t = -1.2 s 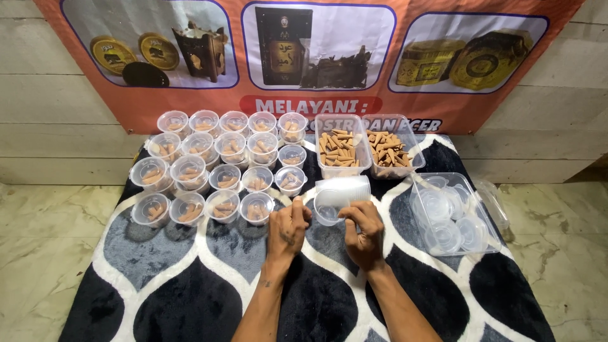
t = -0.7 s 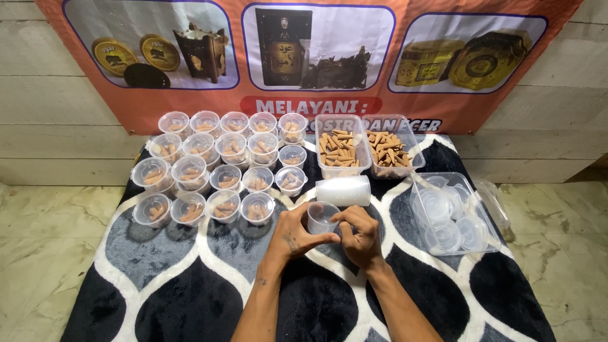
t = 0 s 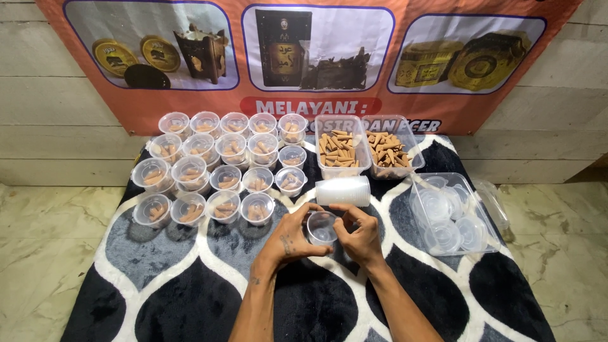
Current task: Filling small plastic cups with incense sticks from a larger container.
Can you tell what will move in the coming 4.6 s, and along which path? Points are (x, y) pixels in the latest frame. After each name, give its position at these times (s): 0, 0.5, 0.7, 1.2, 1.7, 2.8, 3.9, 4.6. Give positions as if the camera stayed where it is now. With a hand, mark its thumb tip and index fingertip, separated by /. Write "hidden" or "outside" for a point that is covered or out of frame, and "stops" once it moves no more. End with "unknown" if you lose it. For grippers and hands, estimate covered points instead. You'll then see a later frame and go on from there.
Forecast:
right hand: (337, 222)/(328, 208) (333, 221)/(324, 210) (331, 223)/(323, 212) (330, 222)/(323, 215) (337, 219)/(331, 216) (348, 145)/(346, 143) (335, 147)/(335, 146) (335, 192)/(329, 180)

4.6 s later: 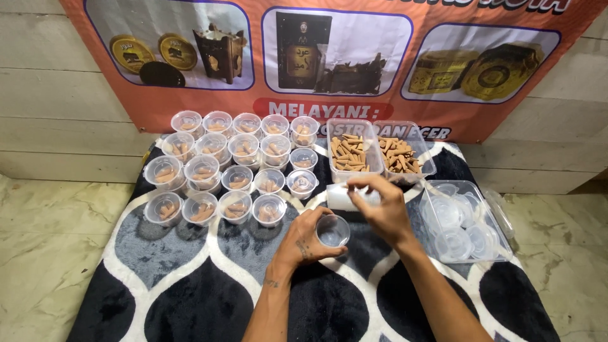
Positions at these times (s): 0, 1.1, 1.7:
brown incense cone: (357, 189) (336, 227) (336, 229)
right hand: (349, 195)/(344, 184) (342, 232)/(335, 222) (343, 233)/(334, 222)

